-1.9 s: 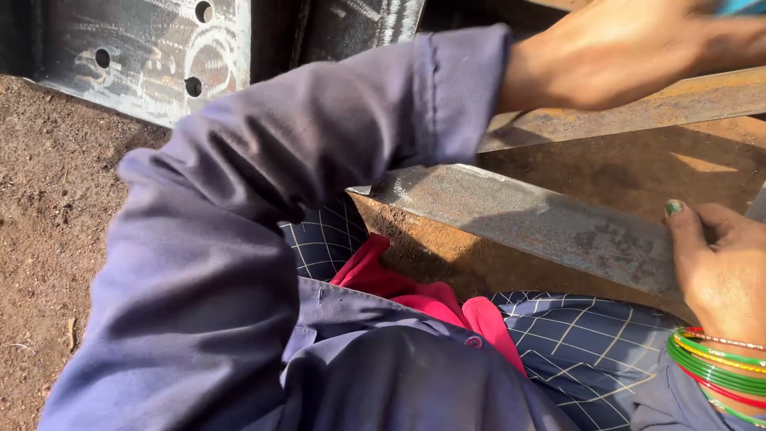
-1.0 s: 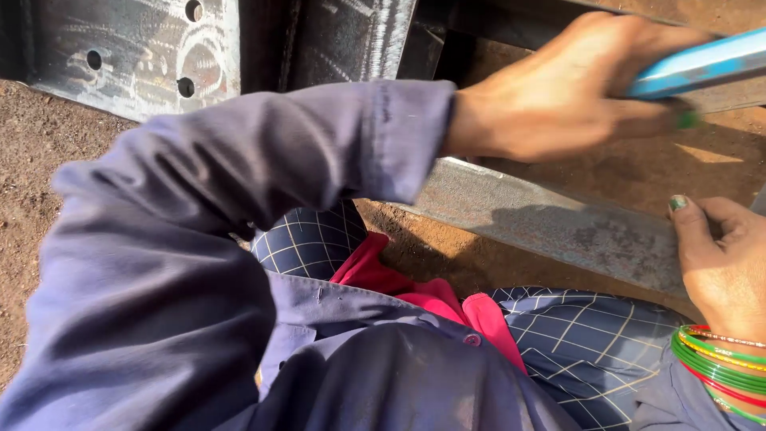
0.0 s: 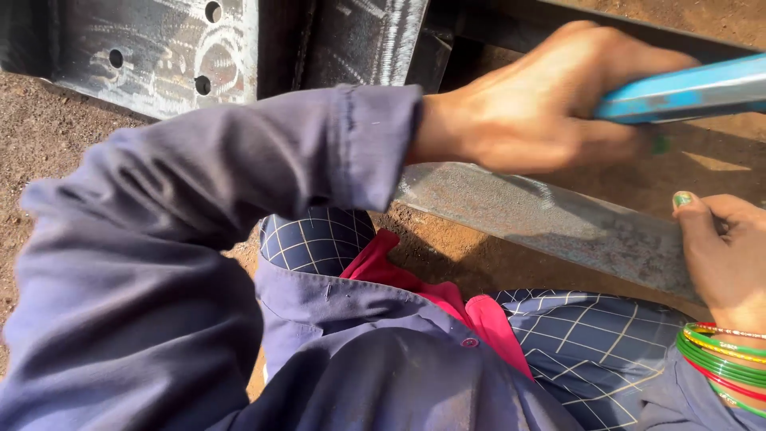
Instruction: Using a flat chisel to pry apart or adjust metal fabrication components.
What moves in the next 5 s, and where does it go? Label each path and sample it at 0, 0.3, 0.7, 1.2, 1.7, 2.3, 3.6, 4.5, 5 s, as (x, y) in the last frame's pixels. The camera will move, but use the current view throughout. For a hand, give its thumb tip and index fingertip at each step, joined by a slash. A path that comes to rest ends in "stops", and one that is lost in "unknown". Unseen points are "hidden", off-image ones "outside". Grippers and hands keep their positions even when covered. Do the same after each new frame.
blue and silver flat chisel: (640, 102) (605, 130) (597, 148) (628, 146) (611, 127) (593, 122) (665, 66) (632, 345) (587, 329)
left hand: (651, 157)/(707, 115) (591, 169)/(654, 132) (575, 179)/(610, 155) (599, 186)/(658, 148) (595, 172)/(650, 126) (570, 171)/(657, 118) (640, 111)/(716, 12) outside/(732, 402) (610, 393)/(635, 352)
right hand: (684, 201)/(680, 217) (690, 196)/(684, 217) (693, 192)/(689, 209) (696, 193)/(693, 211) (697, 187)/(688, 200) (700, 184)/(695, 202) (701, 183)/(694, 199) (719, 184)/(713, 200) (704, 178)/(699, 195)

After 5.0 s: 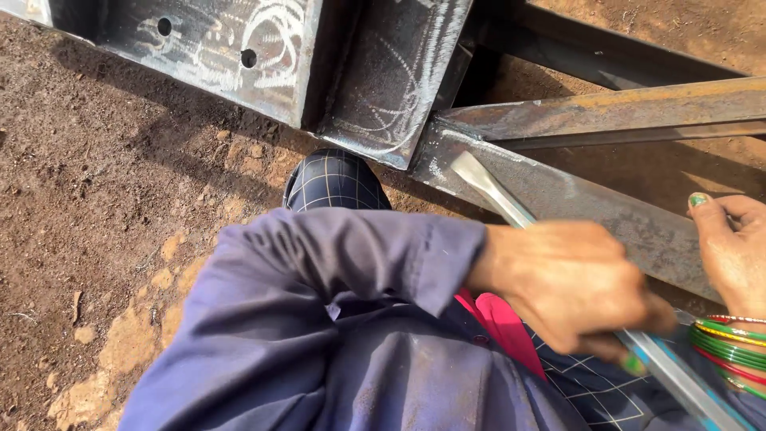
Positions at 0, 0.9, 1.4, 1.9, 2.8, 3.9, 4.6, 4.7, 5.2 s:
blue and silver flat chisel: (598, 305) (607, 272) (618, 311) (626, 333) (610, 234) (612, 232) (615, 267) (616, 263) (638, 330)
left hand: (618, 362)/(642, 327) (617, 328)/(636, 284) (633, 369)/(652, 325) (654, 388)/(683, 336) (621, 285)/(655, 246) (642, 286)/(675, 231) (627, 326)/(659, 291) (631, 322)/(654, 284) (639, 357)/(689, 337)
right hand: (698, 197)/(691, 215) (695, 188)/(692, 205) (703, 188)/(697, 205) (709, 190)/(701, 210) (714, 197)/(703, 214) (729, 202)/(717, 219) (724, 197)/(714, 214) (723, 197)/(711, 216) (728, 204)/(715, 220)

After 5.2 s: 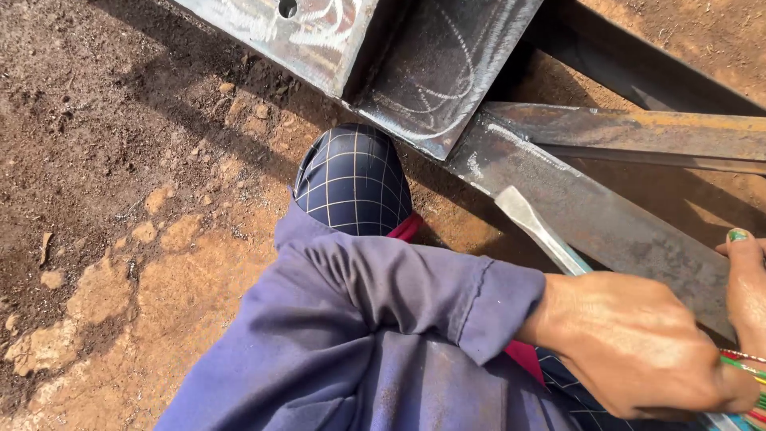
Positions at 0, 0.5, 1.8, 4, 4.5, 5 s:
blue and silver flat chisel: (664, 359) (651, 307) (691, 207) hidden hidden hidden
left hand: (661, 386)/(716, 373) (651, 345)/(680, 321) (700, 251)/(719, 221) unknown
right hand: (739, 250)/(721, 263) (738, 244)/(722, 261) (720, 242)/(711, 252) (711, 233)/(704, 246) (703, 241)/(705, 252) (706, 241)/(698, 250)

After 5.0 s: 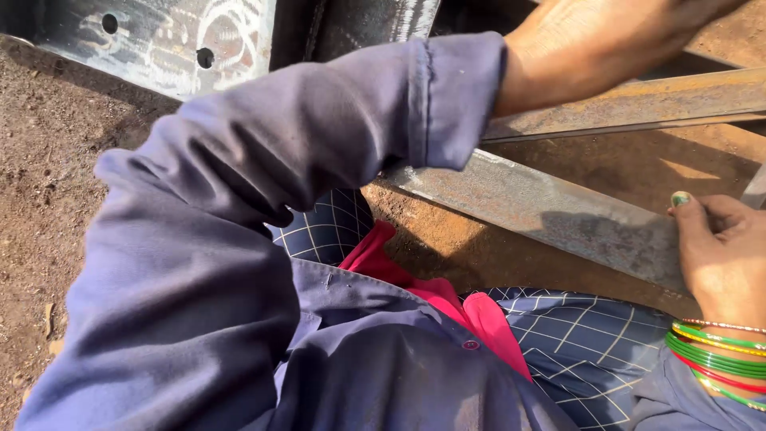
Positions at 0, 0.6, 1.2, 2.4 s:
blue and silver flat chisel: hidden (666, 108) (715, 47) (666, 247)
right hand: (680, 198)/(676, 208) (684, 202)/(677, 215) (676, 193)/(683, 197) (703, 197)/(711, 207)

